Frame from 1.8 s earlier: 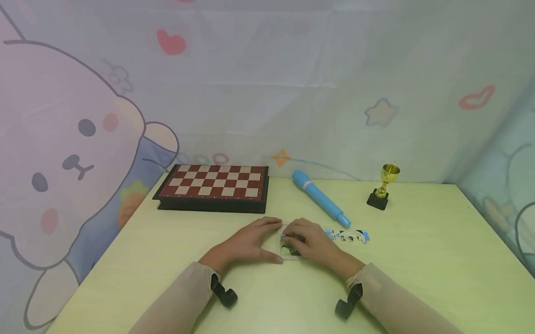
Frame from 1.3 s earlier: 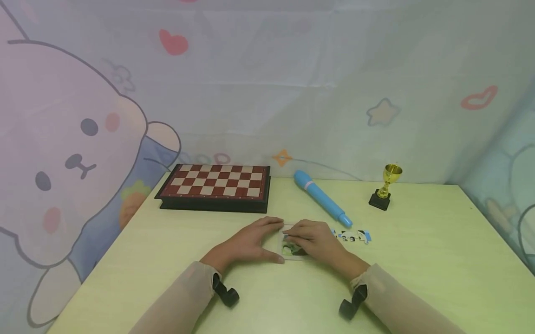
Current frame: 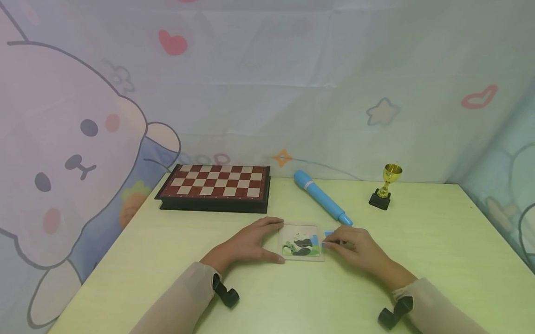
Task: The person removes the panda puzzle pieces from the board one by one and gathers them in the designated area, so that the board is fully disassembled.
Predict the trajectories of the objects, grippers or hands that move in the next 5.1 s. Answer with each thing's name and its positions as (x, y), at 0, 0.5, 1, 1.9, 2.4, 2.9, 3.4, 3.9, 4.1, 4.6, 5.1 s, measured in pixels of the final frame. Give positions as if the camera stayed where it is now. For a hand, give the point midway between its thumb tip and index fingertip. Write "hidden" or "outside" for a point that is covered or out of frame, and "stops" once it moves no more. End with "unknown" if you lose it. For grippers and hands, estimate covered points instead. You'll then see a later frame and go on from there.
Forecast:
right hand: (321, 240) (327, 244) (327, 246) (329, 245) (328, 243) (328, 244) (326, 247) (325, 247) (325, 247) (325, 246) (308, 239)

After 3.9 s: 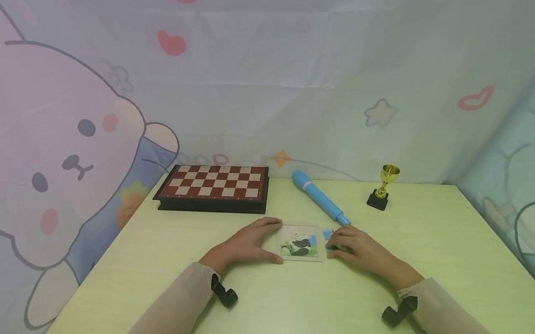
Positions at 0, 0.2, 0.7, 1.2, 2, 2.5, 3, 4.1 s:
right hand: (323, 247) (323, 248) (323, 246) (307, 239) (292, 232) stops

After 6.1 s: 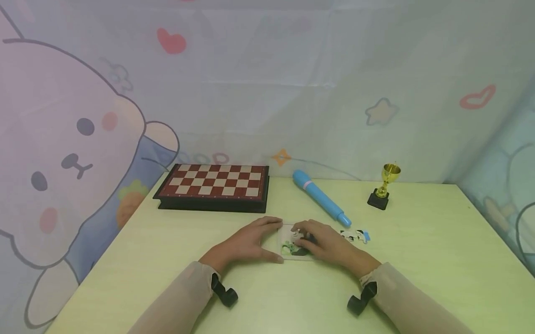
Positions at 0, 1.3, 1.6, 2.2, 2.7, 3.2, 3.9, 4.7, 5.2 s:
black and white puzzle piece: (298, 237) (304, 227) (304, 226) (306, 223) (316, 222) (351, 234) (351, 250) stops
right hand: (291, 232) (295, 224) (296, 224) (297, 221) (308, 221) (342, 230) (342, 244) stops

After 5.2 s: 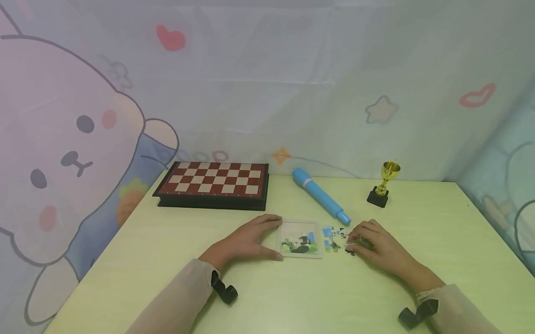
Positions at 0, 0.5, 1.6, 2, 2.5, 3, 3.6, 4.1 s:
right hand: (342, 241) (341, 231) (302, 232) stops

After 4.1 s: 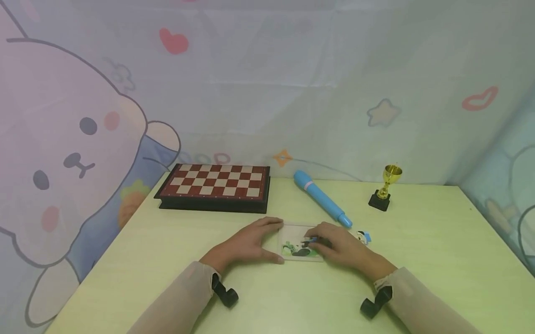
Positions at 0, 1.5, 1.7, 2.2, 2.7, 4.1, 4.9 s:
blue and black puzzle piece: (313, 239) (317, 238) (328, 237) (368, 238) (375, 248) (372, 252) (372, 251)
right hand: (304, 237) (309, 236) (318, 236) (356, 235) (366, 243) stops

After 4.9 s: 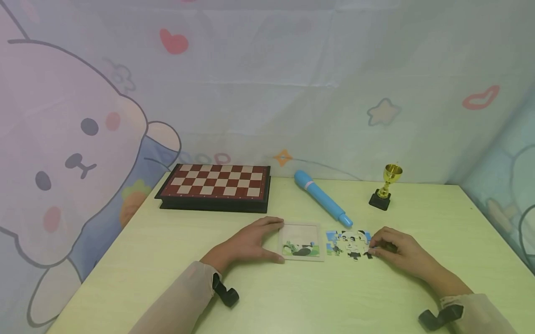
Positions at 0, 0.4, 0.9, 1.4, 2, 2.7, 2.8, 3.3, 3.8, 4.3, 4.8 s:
right hand: (364, 245) (363, 245) (365, 237) (303, 250) (286, 241) (286, 245) (286, 245) (286, 243) stops

